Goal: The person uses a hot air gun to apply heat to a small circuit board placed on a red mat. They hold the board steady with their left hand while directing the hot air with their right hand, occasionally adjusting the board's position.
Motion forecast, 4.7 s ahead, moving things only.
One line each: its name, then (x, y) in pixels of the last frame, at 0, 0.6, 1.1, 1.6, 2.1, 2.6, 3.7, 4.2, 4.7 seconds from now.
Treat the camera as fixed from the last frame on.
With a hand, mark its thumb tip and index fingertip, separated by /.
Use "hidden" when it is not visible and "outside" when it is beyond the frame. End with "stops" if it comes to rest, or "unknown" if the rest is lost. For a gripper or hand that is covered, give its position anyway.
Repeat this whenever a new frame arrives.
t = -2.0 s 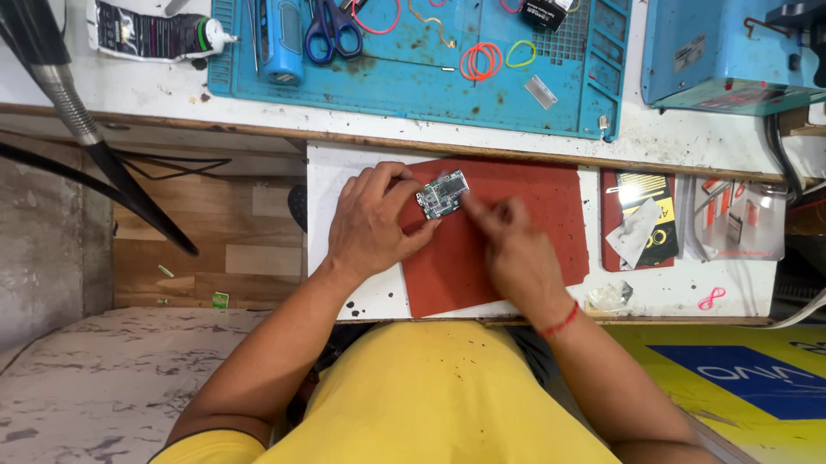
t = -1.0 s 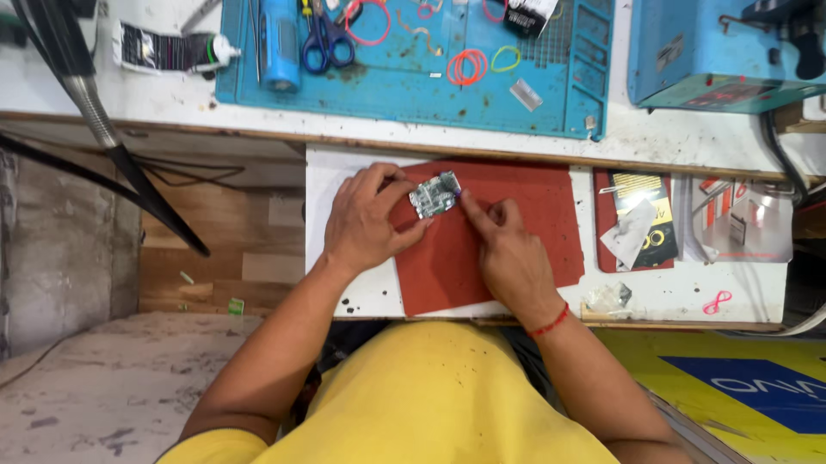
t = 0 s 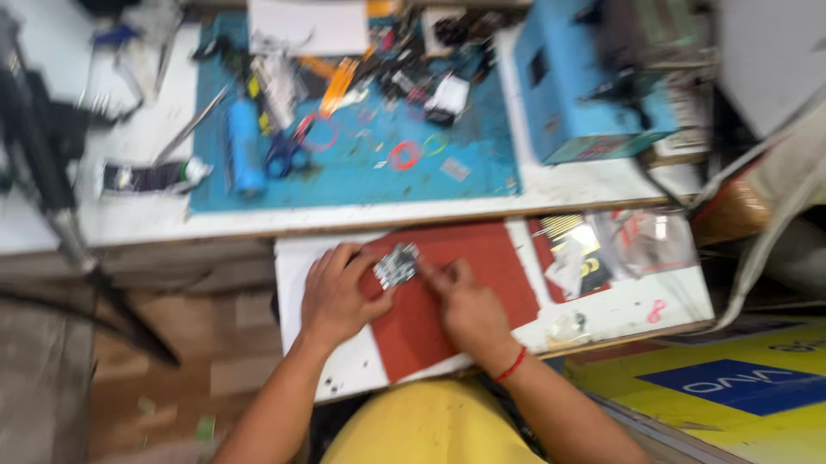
purple toothbrush: hidden (406, 261) (406, 270) (382, 284) (380, 283) (385, 281) hidden hidden hidden
right hand: (444, 294)/(418, 262) (439, 297)/(408, 263) (436, 302)/(408, 265) (428, 310)/(393, 281) (428, 304)/(394, 274) (427, 306)/(396, 276) (437, 291)/(405, 264) stops

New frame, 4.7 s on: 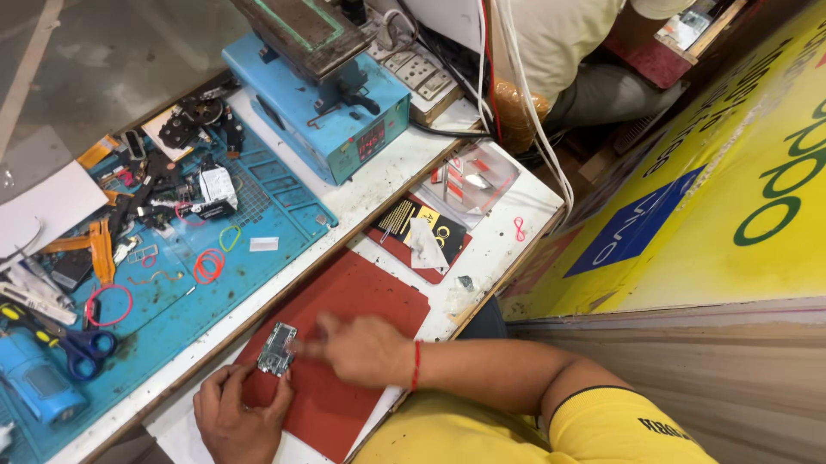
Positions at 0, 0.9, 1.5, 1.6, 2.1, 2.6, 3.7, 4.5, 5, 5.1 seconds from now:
small circuit board: (276, 349) (255, 345) (255, 351) (254, 341) (256, 359) (256, 359) (256, 359) (256, 359) (252, 366) (250, 363)
purple toothbrush: hidden (278, 355) (275, 318) (280, 344) (344, 280) (378, 275) stops
black hot air gun with hose: outside outside outside outside outside hidden outside outside (162, 454) (170, 457)
left hand: (284, 374)/(252, 363) (265, 371)/(228, 358) (268, 374)/(233, 363) (269, 372)/(235, 368) (221, 399)/(177, 399) outside outside (212, 442)/(221, 418) (164, 425)/(173, 410) (189, 422)/(196, 408)
right hand: (329, 349)/(286, 341) (318, 347)/(270, 348) (319, 340)/(276, 333) (315, 341)/(270, 339) (343, 297)/(326, 281) (363, 348)/(351, 329) (288, 420)/(269, 414) (304, 314)/(279, 332) (273, 366)/(248, 338) (275, 365)/(250, 338)

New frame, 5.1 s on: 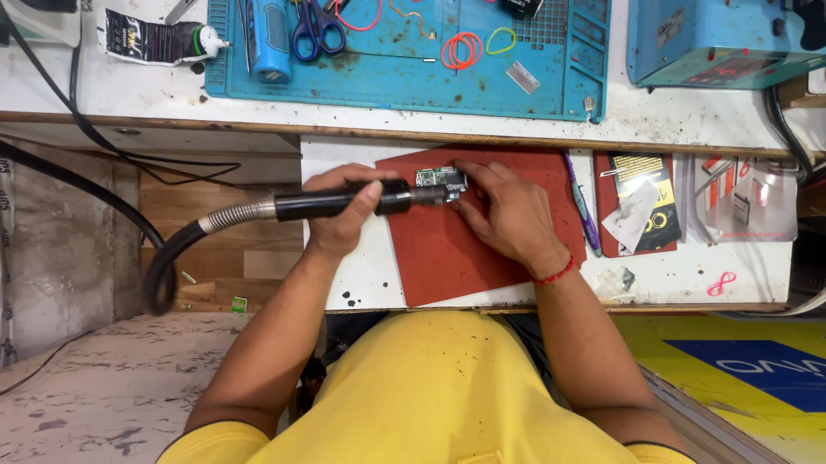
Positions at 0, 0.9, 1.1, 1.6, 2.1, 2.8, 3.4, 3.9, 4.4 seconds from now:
left hand: (378, 186)/(385, 178) (388, 191)/(394, 180) (388, 191)/(393, 178) (394, 197)/(398, 182) (385, 181)/(388, 165) (381, 178)/(384, 162) (394, 195)/(399, 182) (394, 190)/(399, 174) (384, 177)/(386, 162)
right hand: (456, 202)/(458, 161) (472, 189)/(467, 164) stops

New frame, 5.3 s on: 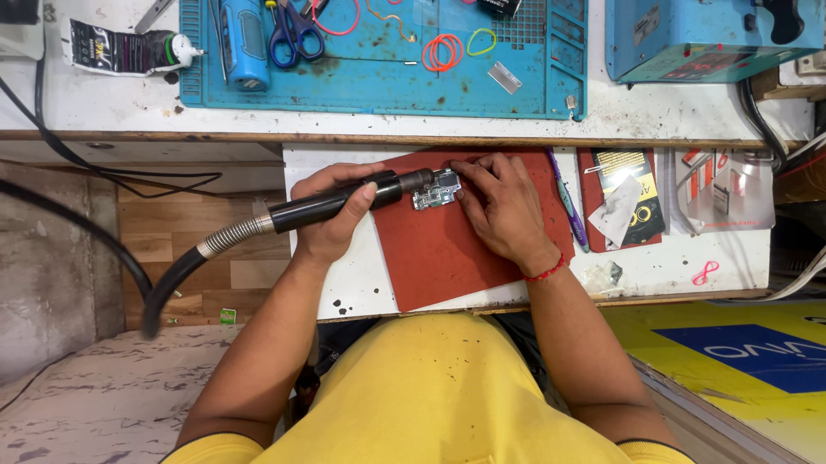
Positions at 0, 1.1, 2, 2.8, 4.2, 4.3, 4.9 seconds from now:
left hand: (371, 188)/(374, 172) (368, 197)/(376, 183) (375, 192)/(378, 174) (374, 198)/(379, 182) (372, 193)/(378, 178) (379, 206)/(382, 189) (366, 200)/(369, 186)

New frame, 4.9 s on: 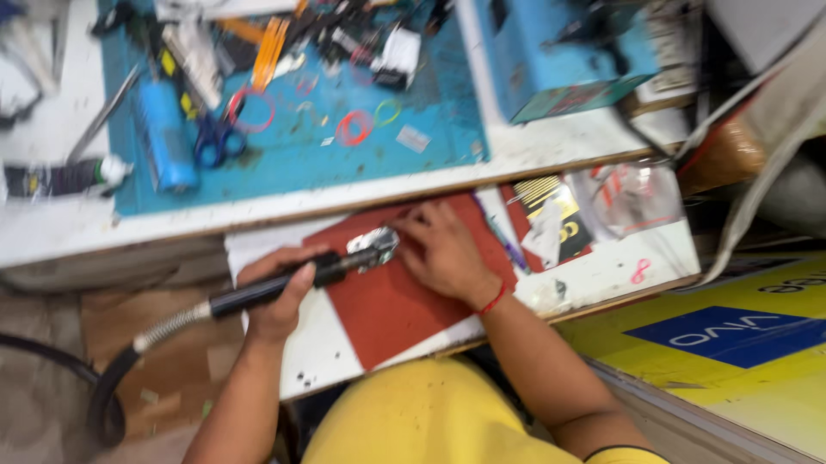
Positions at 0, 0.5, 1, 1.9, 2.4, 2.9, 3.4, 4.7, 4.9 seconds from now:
black hot air gun with hose: (284, 284) (285, 286) (271, 283) (284, 285) (282, 283) (245, 281) (260, 289) stops
left hand: (310, 267)/(312, 253) (304, 266)/(305, 250) (295, 260)/(293, 244) (310, 269)/(309, 253) (312, 271)/(308, 251) (254, 272)/(261, 254) (281, 278)/(288, 263) (279, 264)/(283, 251) (282, 270)/(287, 256)

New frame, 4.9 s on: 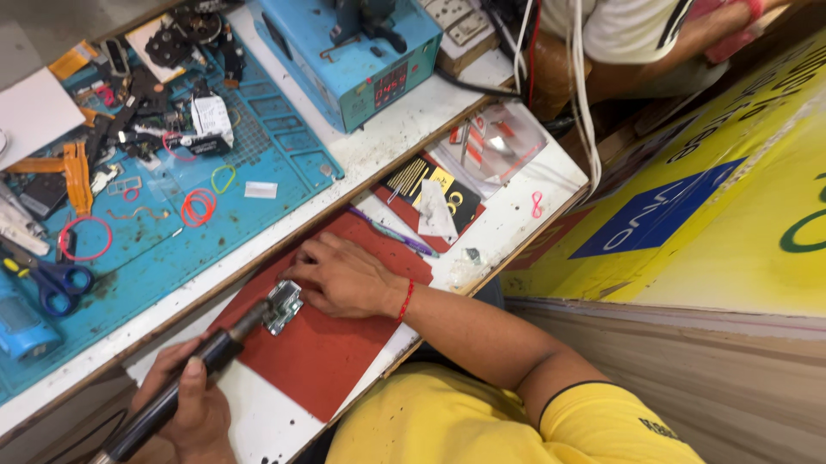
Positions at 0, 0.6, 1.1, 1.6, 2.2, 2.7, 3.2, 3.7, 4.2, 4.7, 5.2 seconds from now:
black hot air gun with hose: (177, 391) (182, 386) (194, 373) (189, 370) (197, 377) (196, 380) (189, 378) (196, 382) (193, 387) (191, 386) (197, 392)
left hand: (192, 366)/(198, 348) (186, 374)/(195, 356) (190, 366)/(199, 355) (180, 363)/(190, 351) (195, 365)/(205, 354) (212, 353)/(210, 341) (212, 351)/(205, 335) (213, 354)/(211, 338) (208, 359)/(207, 342) (211, 358)/(207, 342) (220, 364)/(218, 346)

